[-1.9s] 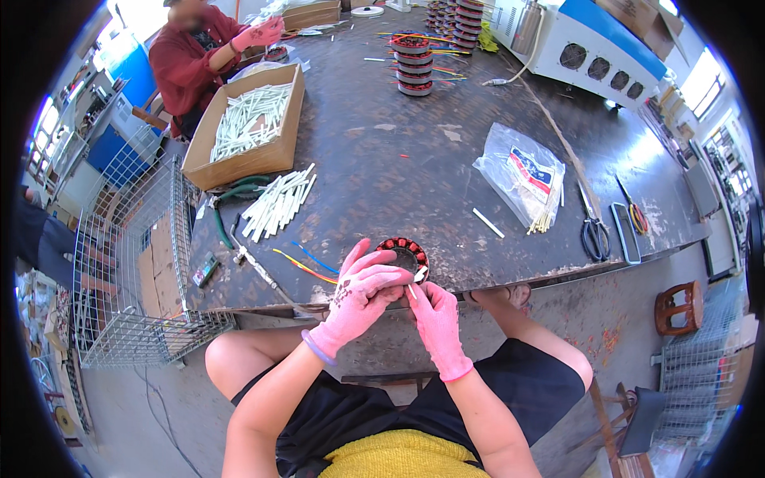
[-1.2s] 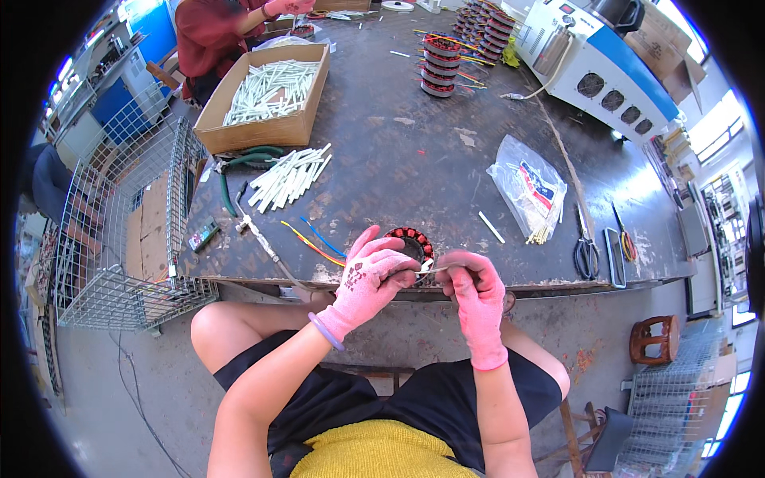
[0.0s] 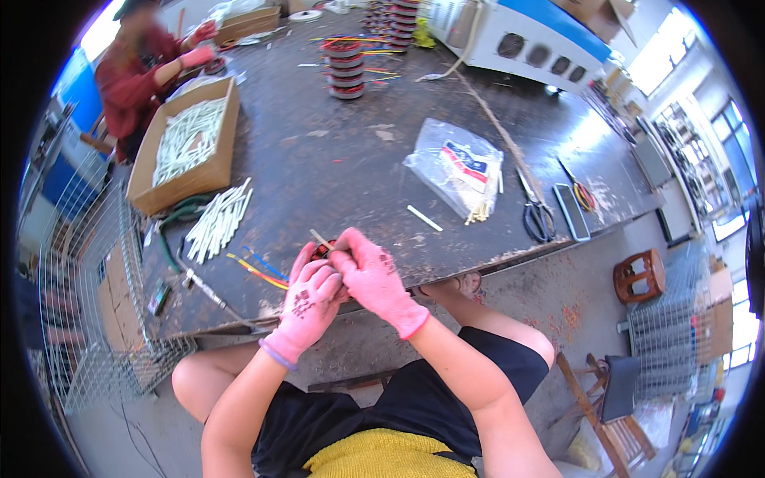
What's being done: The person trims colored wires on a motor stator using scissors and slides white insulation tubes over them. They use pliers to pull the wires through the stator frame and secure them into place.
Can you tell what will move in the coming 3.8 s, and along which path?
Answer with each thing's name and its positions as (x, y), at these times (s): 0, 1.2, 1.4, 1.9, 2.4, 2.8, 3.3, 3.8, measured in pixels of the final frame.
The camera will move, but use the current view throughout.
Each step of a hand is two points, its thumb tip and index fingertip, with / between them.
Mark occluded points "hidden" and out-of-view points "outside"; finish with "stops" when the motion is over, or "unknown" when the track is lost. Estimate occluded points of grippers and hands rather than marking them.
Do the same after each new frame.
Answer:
motor stator with red coils and colored wires: (327, 257) (341, 266) (345, 265) stops
white cable tie: (323, 241) (386, 281) (390, 280) (391, 283) (391, 283) (392, 283) (397, 283) (399, 282)
white cable tie: hidden (403, 330) (374, 338) (365, 335) (358, 313) (349, 277) (356, 296) (360, 298)
right hand: (334, 255)/(338, 256) (419, 376)/(416, 369) (388, 388)/(384, 377) (380, 388)/(376, 376) (370, 357)/(365, 344) (358, 317)/(353, 309) (361, 307)/(354, 312) (355, 290)/(353, 304)

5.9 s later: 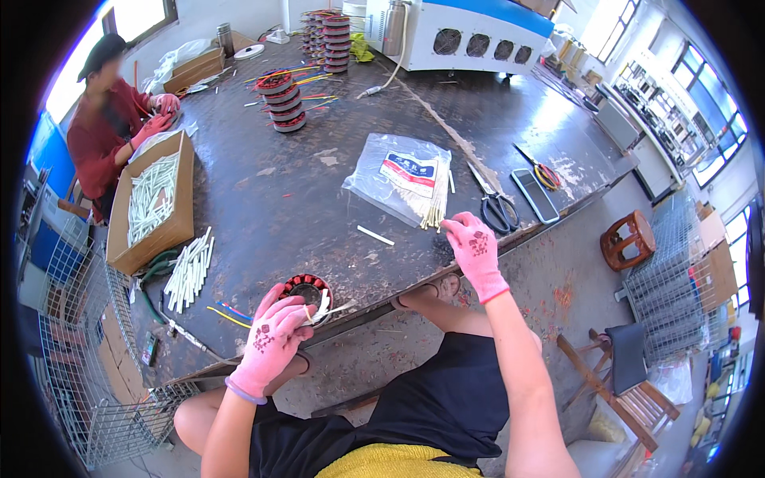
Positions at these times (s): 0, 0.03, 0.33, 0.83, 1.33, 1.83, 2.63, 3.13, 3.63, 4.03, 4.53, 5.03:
white cable tie: (336, 310) (333, 309) (331, 314) (326, 324) (334, 320) (328, 337) (326, 340) (330, 340) (330, 338) (331, 335) (332, 336) hidden
white cable tie: (439, 216) (439, 216) (439, 228) (434, 240) (374, 307) (352, 348) (344, 344) (312, 309) (302, 344) (309, 352) (306, 349) (321, 300)
left hand: (308, 329)/(313, 310) (306, 329)/(312, 310) (303, 331)/(311, 313) (295, 328)/(305, 314) (321, 333)/(313, 311) (312, 339)/(311, 319) (313, 339)/(310, 317) (321, 336)/(309, 313) (318, 334)/(318, 307) (322, 336)/(322, 308) (319, 334)/(320, 308) (328, 325)/(321, 309)
right hand: (446, 233)/(443, 227) (445, 234)/(443, 227) (441, 256)/(437, 250) (436, 281)/(436, 274) (401, 355)/(398, 344) (387, 391)/(384, 384) (373, 379)/(365, 370) (337, 331)/(326, 321) (337, 325)/(323, 324) (330, 320)/(328, 332) (325, 311)/(330, 330) (330, 319)/(328, 305)

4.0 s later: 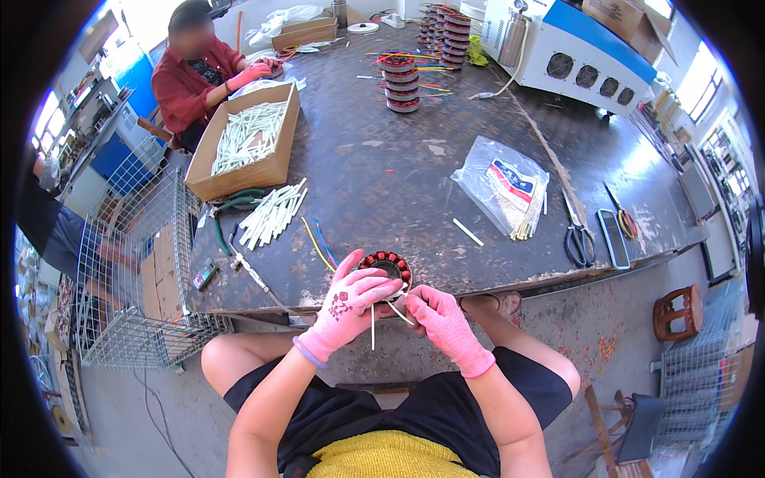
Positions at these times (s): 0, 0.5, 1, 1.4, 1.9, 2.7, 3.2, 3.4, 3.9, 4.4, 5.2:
black-handled scissors: (576, 232) (576, 232) (576, 232) (576, 232) (576, 232) (576, 232) (576, 232) (576, 232) (571, 235) (485, 324) (418, 346)
white cable tie: (399, 313) (401, 314) hidden hidden hidden hidden hidden hidden hidden hidden (340, 299)
white cable tie: (373, 323) (370, 319) (401, 277) (388, 294) (396, 264) (403, 305) (389, 257) (384, 238) (364, 299) (373, 260) (325, 316)
left hand: (390, 312)/(400, 285) (388, 309)/(399, 284) (399, 303)/(399, 286) (397, 298)/(394, 288) (400, 296)/(396, 287) (397, 303)/(401, 283) (397, 300)/(395, 283) (405, 301)/(406, 282) (382, 304)/(387, 284) (387, 319)/(369, 286) (350, 307)/(363, 307)
right hand: (407, 298)/(399, 309) (402, 288)/(400, 308) (405, 298)/(407, 283) (403, 293)/(400, 286) (413, 284)/(408, 280) (416, 291)/(418, 291) (387, 266)/(390, 264) (392, 254)/(391, 252) (568, 245)/(583, 247) (491, 338)/(475, 341) (431, 352)/(422, 376)

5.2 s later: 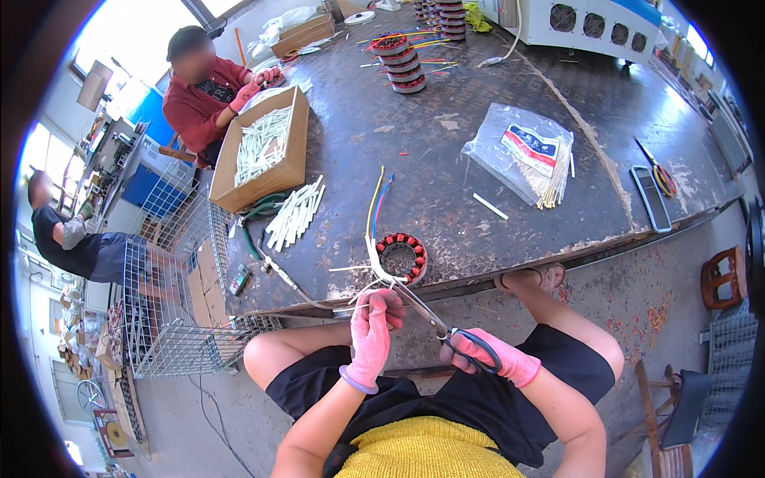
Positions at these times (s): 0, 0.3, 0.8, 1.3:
black-handled scissors: (445, 331) (444, 331) (446, 335) (426, 331)
white cable tie: (366, 289) (366, 287) (366, 289) (341, 297)
white cable tie: (353, 307) (352, 305) (336, 302) (334, 305)
left hand: (376, 296)/(390, 295) (377, 295)/(391, 295) (366, 292)/(368, 282) (359, 286)/(372, 286)
right hand: (456, 338)/(452, 361) (450, 336)/(447, 359) (451, 352)/(450, 364) (434, 340)/(431, 363)

